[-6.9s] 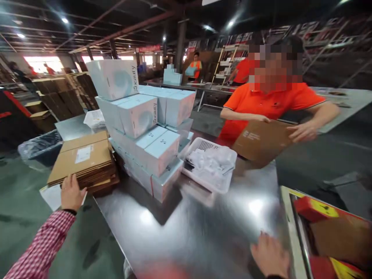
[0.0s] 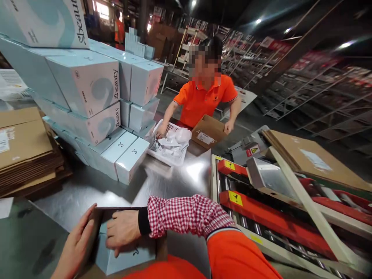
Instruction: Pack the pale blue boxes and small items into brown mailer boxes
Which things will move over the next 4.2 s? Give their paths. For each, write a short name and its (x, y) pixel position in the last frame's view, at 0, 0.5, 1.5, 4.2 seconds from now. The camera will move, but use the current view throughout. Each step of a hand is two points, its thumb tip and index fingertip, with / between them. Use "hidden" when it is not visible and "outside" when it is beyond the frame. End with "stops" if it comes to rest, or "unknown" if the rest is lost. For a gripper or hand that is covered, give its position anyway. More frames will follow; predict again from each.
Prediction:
brown cardboard mailer box: (125, 244) (127, 240) (155, 243) (124, 206)
pair of pale blue boxes: (125, 248) (129, 249) (151, 250) (127, 202)
left hand: (93, 219)/(94, 206) (95, 220)/(98, 207) (127, 218)/(127, 205) (99, 185)/(97, 183)
right hand: (109, 261)/(111, 243) (108, 256)/(113, 247) (130, 253)/(129, 241) (159, 143)/(160, 142)

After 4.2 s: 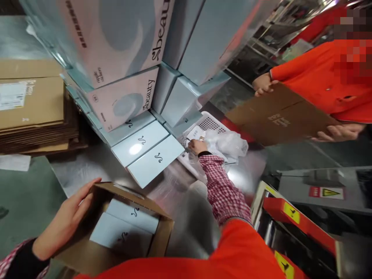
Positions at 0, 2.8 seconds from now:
brown cardboard mailer box: (119, 232) (115, 243)
pair of pale blue boxes: (125, 227) (125, 235)
left hand: (94, 193)/(99, 179) (91, 199)/(99, 186)
right hand: (192, 145)/(194, 142) (224, 156)/(226, 156)

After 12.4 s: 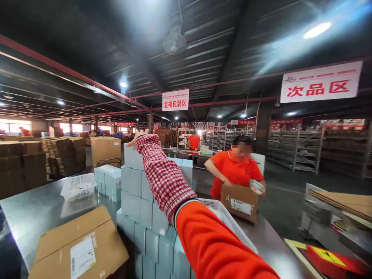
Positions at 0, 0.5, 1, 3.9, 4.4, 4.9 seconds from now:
pair of pale blue boxes: (135, 153) (142, 153) outside outside stops
bunch of pale pink sachets: hidden hidden hidden (231, 213) (223, 267) outside
right hand: (126, 124)/(138, 130) (146, 159)/(149, 147) outside (232, 206)/(230, 207) (227, 258)/(222, 250) (240, 273)/(231, 264)

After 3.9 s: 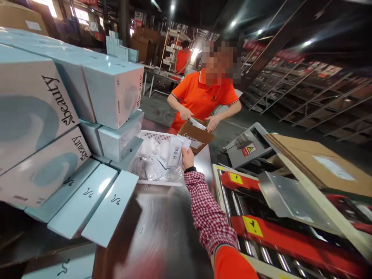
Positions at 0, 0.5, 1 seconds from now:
bunch of pale pink sachets: (177, 151) outside outside
right hand: (182, 145)/(180, 144) outside/(109, 246) outside/(117, 262)

